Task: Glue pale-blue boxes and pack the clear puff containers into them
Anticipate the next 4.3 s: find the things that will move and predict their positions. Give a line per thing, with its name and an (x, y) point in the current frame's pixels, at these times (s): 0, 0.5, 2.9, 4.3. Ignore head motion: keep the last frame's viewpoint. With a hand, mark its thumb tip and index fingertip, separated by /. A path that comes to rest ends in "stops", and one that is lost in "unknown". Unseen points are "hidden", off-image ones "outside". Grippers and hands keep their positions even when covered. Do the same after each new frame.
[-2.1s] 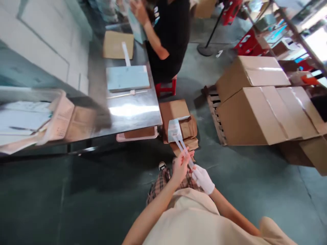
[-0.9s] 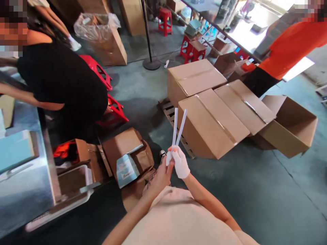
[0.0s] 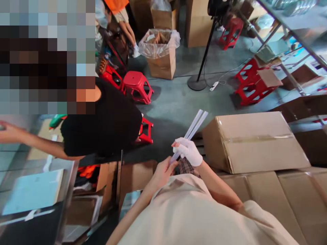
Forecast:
translucent glue stick: (192, 135) (164, 64) (99, 36) (99, 24)
translucent glue stick: (188, 133) (166, 70) (103, 41) (96, 27)
left hand: (176, 159)/(172, 166) (151, 79)/(148, 78) (97, 36)/(102, 42) (96, 43)/(92, 47)
right hand: (175, 142)/(173, 145) (179, 54)/(180, 63) (105, 41)/(109, 44) (109, 28)/(110, 29)

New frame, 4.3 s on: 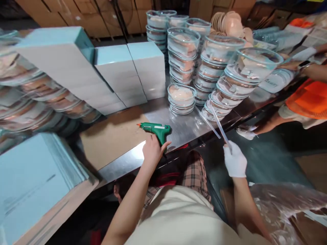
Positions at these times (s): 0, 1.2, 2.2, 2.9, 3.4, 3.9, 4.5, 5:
green hot glue gun: (158, 131) (136, 141) (130, 145) (155, 130) (146, 135) stops
translucent glue stick: (219, 124) (179, 145) (178, 146) (184, 130) (184, 127) (183, 133) stops
pale-blue folding box: (33, 180) (33, 180) (33, 180) (33, 180) (33, 180) (74, 178) (143, 183) (148, 188)
left hand: (167, 140)/(156, 138) (143, 158)/(135, 149) (142, 162)/(127, 155) (163, 139)/(154, 136) (42, 176)/(26, 173) (7, 236)/outside (117, 194)/(125, 184) (139, 197)/(137, 181)
right hand: (226, 145)/(226, 141) (199, 153)/(194, 149) (192, 150)/(190, 147) (191, 129)/(191, 128) (190, 128)/(190, 123) (156, 154)/(145, 146) (156, 167)/(155, 165) (176, 176)/(172, 166)

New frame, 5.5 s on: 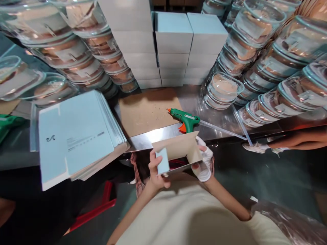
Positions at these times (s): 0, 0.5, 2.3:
pale-blue folding box: (177, 154) (169, 160) (174, 159)
left hand: (170, 179)/(166, 159) (165, 166)/(159, 160) (172, 151)/(167, 146)
right hand: (195, 166)/(194, 143) (196, 136)/(196, 135) unknown

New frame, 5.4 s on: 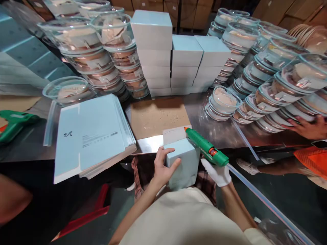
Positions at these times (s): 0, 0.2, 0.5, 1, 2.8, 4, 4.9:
green hot glue gun: (207, 148) (213, 138) (204, 128) stops
translucent glue stick: (267, 202) (280, 186) (241, 130) (238, 137) stops
pale-blue folding box: (181, 162) (178, 162) (179, 164) (182, 166) (160, 144) hidden (179, 144)
clear round puff container: (225, 99) (225, 99) (225, 99) (225, 99) (227, 96) (182, 149) hidden
left hand: (178, 158)/(173, 152) (173, 158)/(169, 152) (171, 159)/(166, 153) (171, 158)/(160, 145) (161, 158)/(149, 149) unknown
right hand: (202, 158)/(204, 155) (204, 144)/(204, 145) (200, 130)/(203, 138) (200, 149)/(189, 142) (219, 110)/(239, 89) (200, 162)/(185, 139) (206, 136)/(209, 138)

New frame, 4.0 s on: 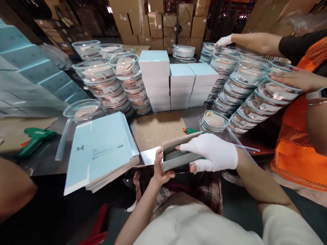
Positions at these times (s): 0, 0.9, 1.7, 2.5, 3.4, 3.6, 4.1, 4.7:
green hot glue gun: (191, 131) (200, 139) (205, 144) (193, 155) (200, 151) (206, 140) (193, 135) (195, 135)
translucent glue stick: (247, 148) (247, 148) (259, 163) (251, 190) (254, 192) (261, 162) (229, 149) (222, 147)
pale-blue folding box: hidden (178, 155) (178, 168) (178, 172) (177, 169) (175, 171) (176, 172) (178, 176)
right hand: (193, 166)/(181, 148) (203, 146)/(207, 148) (199, 158)/(193, 156) (189, 167)/(190, 163) (197, 162)/(202, 164) (197, 147)/(196, 148) (192, 140)/(193, 140) (187, 168)/(179, 156)

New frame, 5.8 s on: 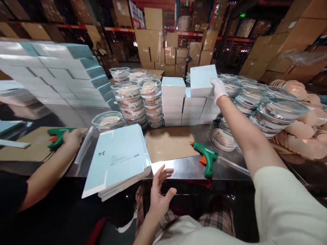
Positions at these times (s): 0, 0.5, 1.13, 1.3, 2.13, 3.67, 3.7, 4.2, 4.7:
green hot glue gun: (206, 154) (206, 154) (206, 154) (206, 154) (206, 154) (200, 171) (199, 171) (209, 166) hidden
translucent glue stick: (234, 165) (234, 165) (234, 165) (234, 165) (234, 165) (258, 211) (257, 213) (269, 215) hidden
pale-blue folding box: (203, 80) (196, 89) stops
pale-blue folding box: (117, 157) (117, 157) (185, 185) (184, 190) (194, 177) (187, 190) (187, 191) (185, 187) (185, 189)
left hand: (171, 187)/(163, 167) (110, 155)/(96, 158) (166, 191)/(168, 186) (163, 195)/(164, 182) (188, 202)/(181, 183) (184, 173)/(180, 169) (184, 173)/(180, 170) (180, 175)/(176, 172) (175, 178)/(172, 174)
right hand: (212, 79)/(207, 80) (206, 94)/(203, 92) (201, 163)/(197, 158) (200, 178)/(191, 178) (209, 189)/(203, 169) (195, 184)/(197, 183) (195, 185)/(197, 184) (204, 180)/(209, 182) unknown

